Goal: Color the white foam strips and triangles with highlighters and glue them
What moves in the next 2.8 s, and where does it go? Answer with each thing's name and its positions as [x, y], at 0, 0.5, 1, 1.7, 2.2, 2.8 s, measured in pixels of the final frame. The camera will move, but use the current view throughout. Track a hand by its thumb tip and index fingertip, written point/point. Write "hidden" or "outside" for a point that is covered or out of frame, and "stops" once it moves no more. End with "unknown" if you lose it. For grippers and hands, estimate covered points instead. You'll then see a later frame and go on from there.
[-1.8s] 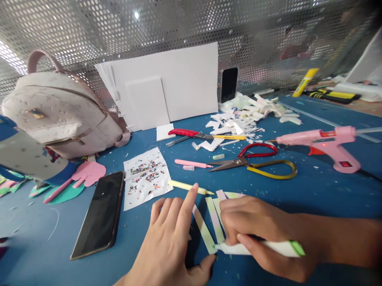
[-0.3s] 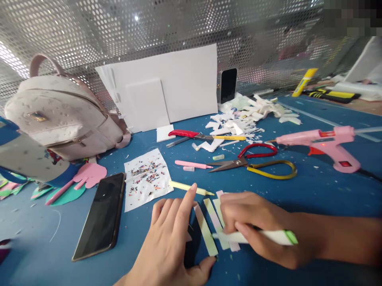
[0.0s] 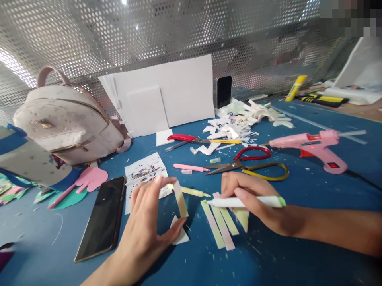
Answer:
white highlighter with green tip: [246, 203] [249, 194] [244, 229] [243, 242] [246, 239] [247, 167]
pastel colored foam strip: [180, 199] [166, 183] [197, 219] [199, 220] [199, 219] [195, 221]
left hand: [177, 211]/[159, 177] [164, 192]/[137, 159] [190, 231]/[169, 184] [195, 232]/[176, 183] [194, 228]/[181, 184] [197, 231]/[178, 177]
right hand: [234, 190]/[230, 203] [240, 179]/[226, 187] [230, 231]/[221, 229] [228, 240]/[224, 237] [233, 238]/[229, 237] [241, 155]/[227, 160]

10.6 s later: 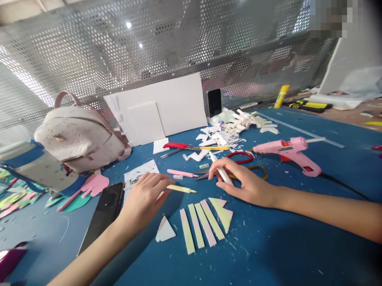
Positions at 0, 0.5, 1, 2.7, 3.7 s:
white highlighter with green tip: [222, 173] [219, 179] [231, 184] [235, 201] [225, 185]
pastel colored foam strip: [187, 231] [187, 231] [187, 231] [187, 231] [179, 207]
pastel colored foam strip: [196, 226] [196, 226] [196, 226] [196, 226] [186, 202]
pastel colored foam strip: [205, 225] [205, 225] [205, 225] [205, 225] [195, 200]
pastel colored foam strip: [213, 219] [213, 219] [213, 219] [213, 219] [201, 199]
pastel colored foam triangle: [224, 215] [224, 215] [224, 215] [224, 215] [211, 201]
pastel colored foam triangle: [221, 203] [221, 203] [221, 203] [221, 203] [209, 192]
white foam triangle: [165, 230] [164, 226] [159, 215] outside [213, 253]
left hand: [168, 189]/[174, 187] [165, 232]/[170, 217] [156, 217]/[167, 202] outside/[243, 285] [208, 259]/[222, 233]
right hand: [218, 184]/[211, 174] [215, 194]/[207, 174] [230, 185]/[223, 189] [229, 231]/[221, 202] [216, 206]/[216, 187]

